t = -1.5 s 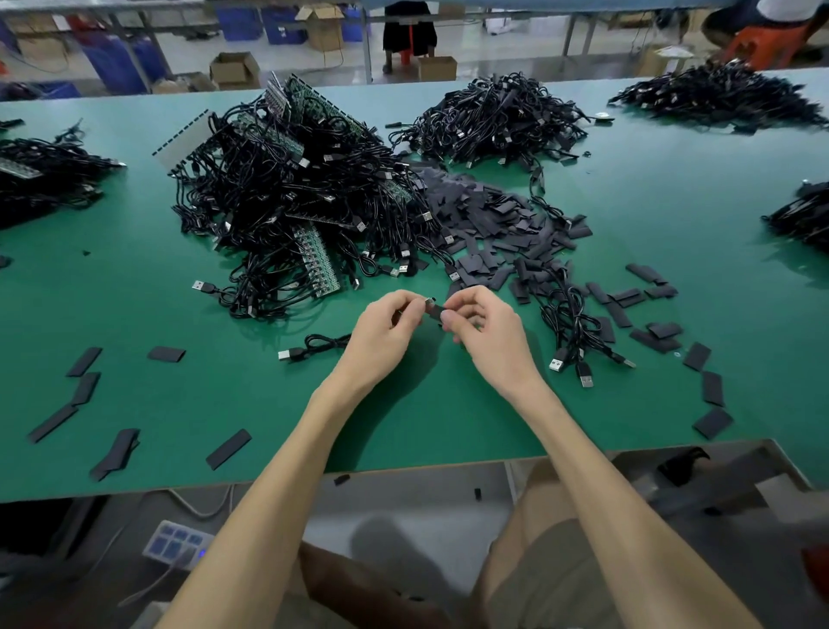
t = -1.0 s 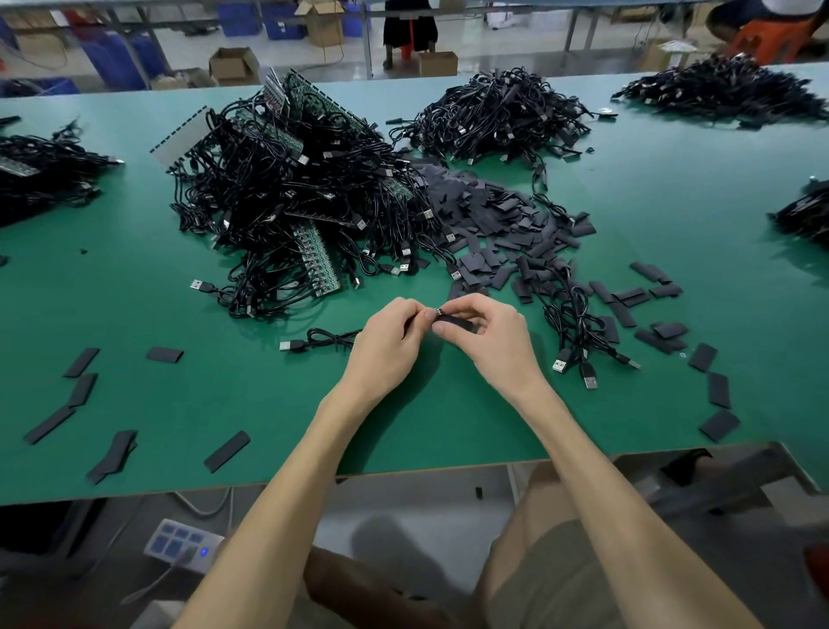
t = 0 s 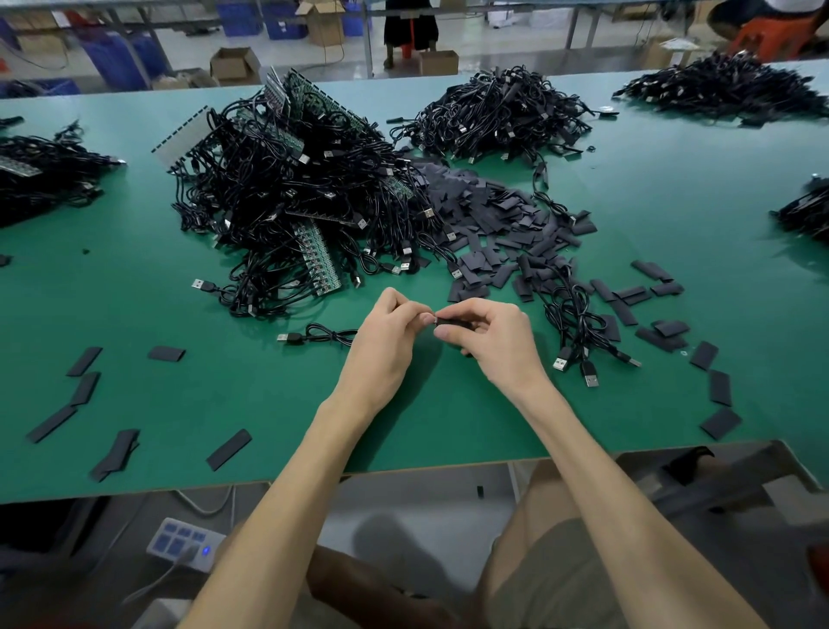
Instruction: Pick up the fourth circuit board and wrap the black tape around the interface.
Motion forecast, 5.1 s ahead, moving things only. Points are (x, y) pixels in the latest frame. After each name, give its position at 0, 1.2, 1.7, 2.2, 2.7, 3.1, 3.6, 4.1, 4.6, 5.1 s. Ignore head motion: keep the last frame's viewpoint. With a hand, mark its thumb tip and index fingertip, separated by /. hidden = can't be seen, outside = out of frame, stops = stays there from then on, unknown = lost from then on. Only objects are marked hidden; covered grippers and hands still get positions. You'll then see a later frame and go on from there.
black USB cable with small circuit board: (324, 335) (343, 319) (337, 317) (337, 318) (339, 317) (343, 317) (339, 313) (342, 314) (342, 313) (405, 324)
black tape sleeve: (453, 323) (452, 325) (449, 327) (452, 323) (451, 326) (453, 325) (441, 313) (441, 317) (441, 321) (459, 303)
left hand: (425, 314)/(426, 314) (424, 323)/(431, 312) (419, 326)/(428, 323) (426, 322)/(427, 317) (425, 326)/(429, 323) (433, 322)/(434, 321) (420, 310)/(423, 321) (421, 311)/(424, 321) (424, 317)/(425, 323) (429, 333)/(424, 319)
right hand: (436, 332)/(437, 318) (434, 336)/(438, 320) (432, 343)/(442, 333) (436, 336)/(446, 323) (434, 339)/(443, 327) (434, 339)/(445, 321) (442, 321)/(448, 309) (455, 308)/(446, 311) (450, 315)/(446, 316) (472, 295)/(465, 301)

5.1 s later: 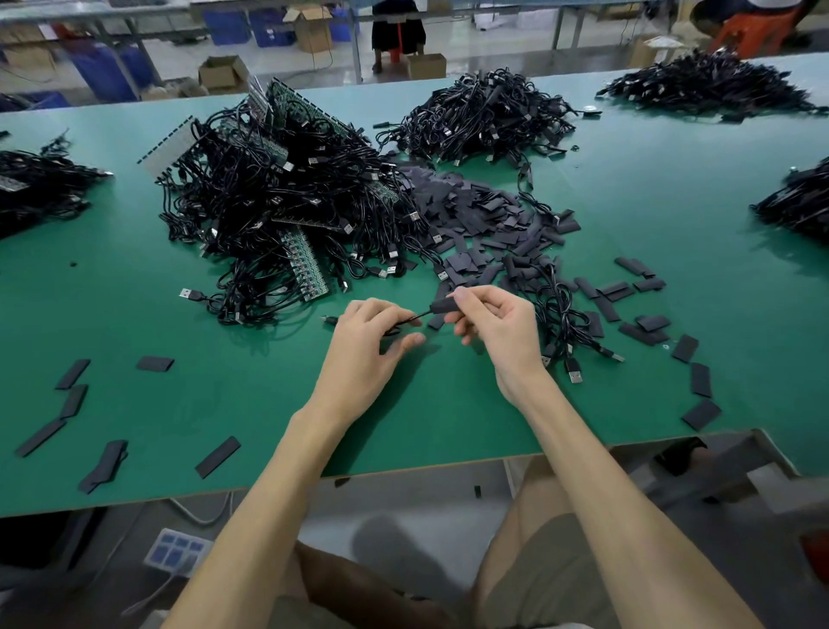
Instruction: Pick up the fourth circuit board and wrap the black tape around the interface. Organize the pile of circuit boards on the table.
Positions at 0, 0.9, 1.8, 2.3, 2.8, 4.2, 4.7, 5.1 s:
black USB cable with small circuit board: (392, 327) (534, 287) (541, 300) stops
green circuit board strip with cables: (303, 265) (303, 265) (294, 252) (284, 242) (337, 260) (320, 267) stops
green circuit board strip with cables: (258, 144) (258, 144) (258, 144) (258, 144) (258, 144) (250, 147) (264, 154) (232, 98)
left hand: (416, 334)/(411, 321) (474, 261)/(484, 251) (318, 280)/(295, 274) (292, 259)/(287, 277) (347, 309)/(356, 300) (265, 155)/(295, 171) (292, 172)/(298, 173) (256, 126)/(256, 129)
right hand: (457, 296)/(450, 302) (450, 308)/(441, 316) (445, 309)/(437, 309) (448, 306)/(438, 305) (436, 287)/(422, 310) (432, 301)/(422, 315) (432, 304)/(422, 314) (433, 309)/(421, 314)

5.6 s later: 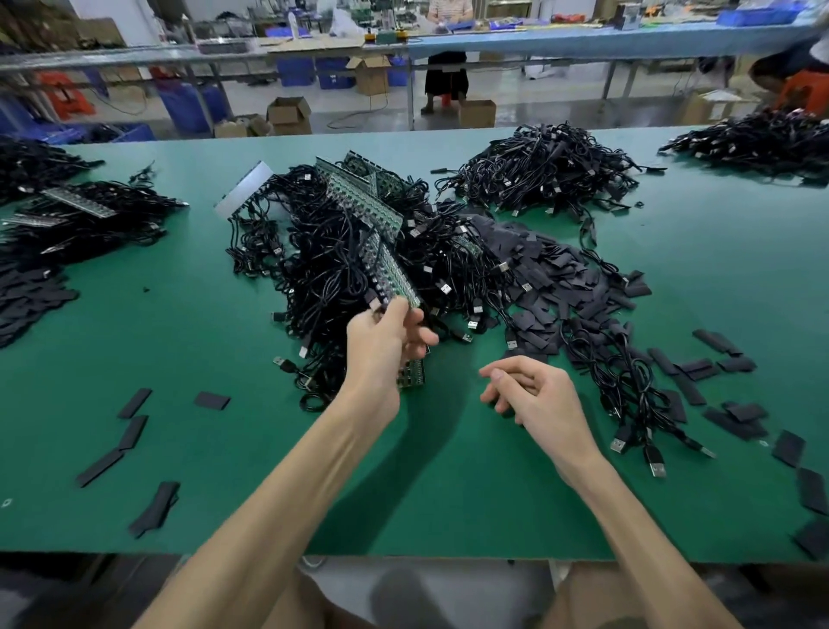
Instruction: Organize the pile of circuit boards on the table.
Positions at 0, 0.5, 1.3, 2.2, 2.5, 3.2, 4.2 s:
green circuit board strip with cables: (411, 363) (411, 363) (411, 363) hidden hidden hidden (428, 386)
green circuit board strip with cables: (390, 275) (376, 289) hidden (403, 275) (464, 341) (508, 305) (497, 179)
long green circuit board strip with cables: (360, 201) (360, 201) (360, 201) (409, 240) (391, 227) (391, 227) hidden
tangled pile of black cables and circuit boards: (356, 259) (348, 259) (356, 258) (352, 279) (355, 291) (361, 296) (351, 294)
left hand: (405, 305)/(411, 315) (380, 289)/(371, 332) (345, 294)/(315, 279) (420, 364)/(440, 343) (413, 459)/(444, 423) (451, 434)/(485, 408) (437, 435)/(457, 408)
right hand: (497, 374)/(483, 377) (497, 377)/(483, 378) (502, 374)/(489, 374) (507, 346)/(491, 359) (495, 357)/(484, 350) (531, 350)/(517, 353) (468, 218)/(468, 218)

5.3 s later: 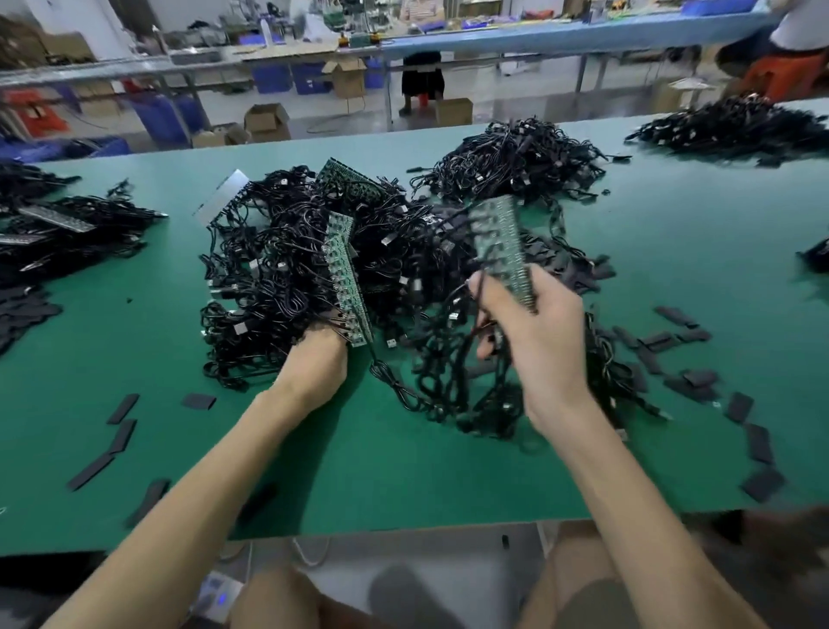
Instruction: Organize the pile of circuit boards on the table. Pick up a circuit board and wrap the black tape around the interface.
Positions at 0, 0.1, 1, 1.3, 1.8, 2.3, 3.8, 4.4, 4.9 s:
green circuit board strip with cables: (317, 329) (320, 335) hidden hidden (275, 350) stops
green circuit board strip with cables: (503, 253) (474, 275) (510, 316) (525, 331) (504, 352) (505, 390) (485, 417) (421, 422) (421, 422)
long green circuit board strip with cables: (345, 279) (346, 282) (305, 258) (293, 258) (307, 277) stops
black USB cable with small circuit board: hidden hidden hidden hidden hidden hidden (554, 392) (447, 360) (384, 358)
left hand: (325, 351)/(325, 366) (330, 360)/(331, 381) (333, 330)/(338, 301) (322, 323)/(334, 301) (457, 279)/(459, 258) (480, 308)/(480, 314) (472, 324)/(480, 340) (385, 311)/(399, 327) (480, 323)/(475, 357)
right hand: (476, 281)/(478, 284) (452, 295)/(458, 298) (489, 325)/(483, 338) (495, 332)/(488, 342) (482, 335)/(474, 357) (478, 338)/(503, 381) (451, 363)/(442, 350) (496, 355)/(510, 329) (495, 359)/(505, 343)

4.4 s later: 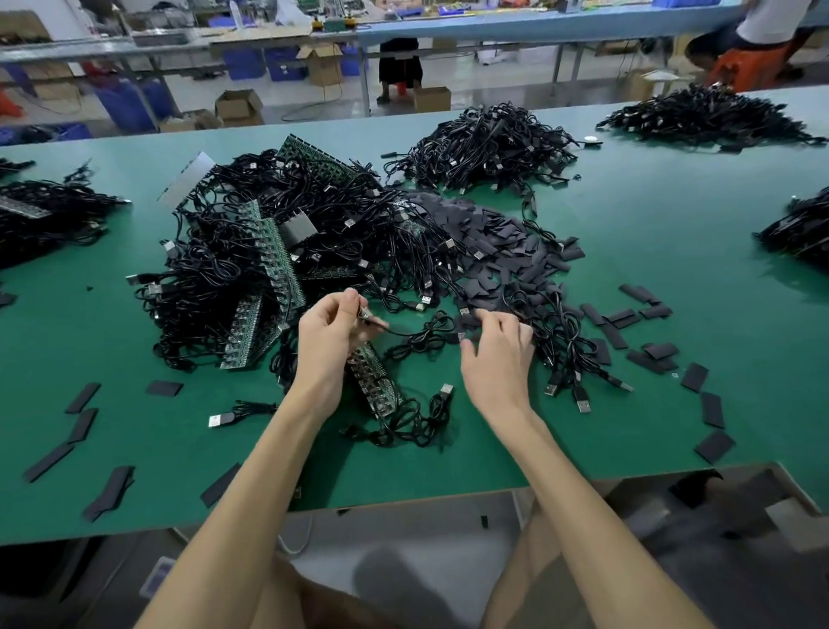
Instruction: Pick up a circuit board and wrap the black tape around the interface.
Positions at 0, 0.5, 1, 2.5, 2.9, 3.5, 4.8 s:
black USB cable with small circuit board: (417, 340) (354, 339) (306, 352) (308, 364) (308, 365) (311, 359) (307, 370)
black tape sleeve: (469, 324) (466, 326) (475, 345) (443, 357) (439, 354) (449, 344) (434, 354)
left hand: (354, 292)/(369, 308) (449, 302)/(445, 336) (404, 319)/(396, 348) (425, 348)/(426, 359) (423, 344)/(420, 359) (409, 329)/(428, 330) (416, 340)/(412, 343)
right hand: (467, 335)/(481, 309) (466, 339)/(476, 322) (457, 344)/(473, 334) (422, 354)/(429, 335) (418, 366)/(422, 344) (435, 350)/(434, 338) (419, 365)/(417, 350)

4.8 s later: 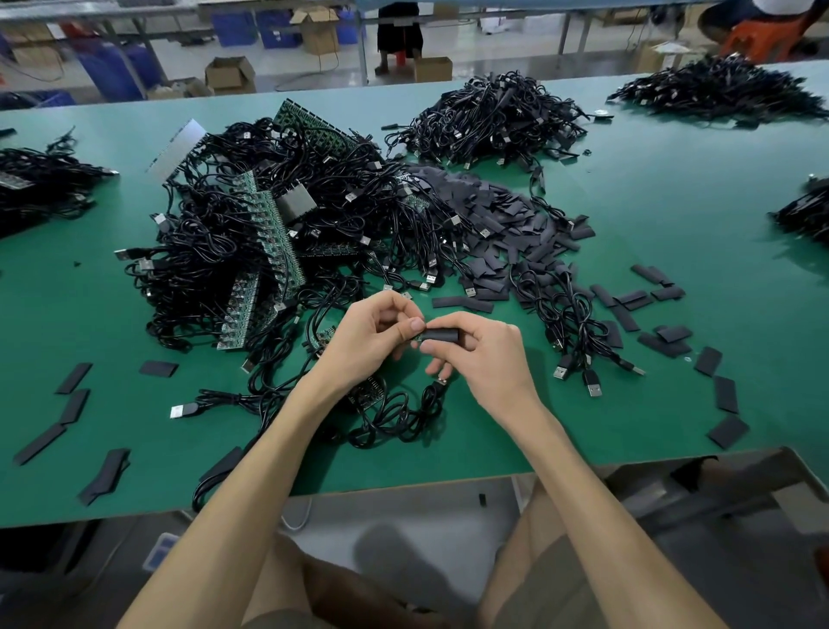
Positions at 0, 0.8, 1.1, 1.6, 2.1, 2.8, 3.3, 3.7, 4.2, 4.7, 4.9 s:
black USB cable with small circuit board: (308, 350) (396, 336) (377, 328) (311, 362) (299, 379) stops
left hand: (422, 321)/(417, 324) (411, 301)/(415, 305) (407, 329)/(414, 322) (414, 327)/(422, 323) (416, 330)/(421, 333) (416, 329)/(420, 326) (418, 331)/(421, 326) (419, 331)/(420, 328) (418, 326)/(417, 324) (411, 331)/(421, 331) (401, 331)/(419, 334)

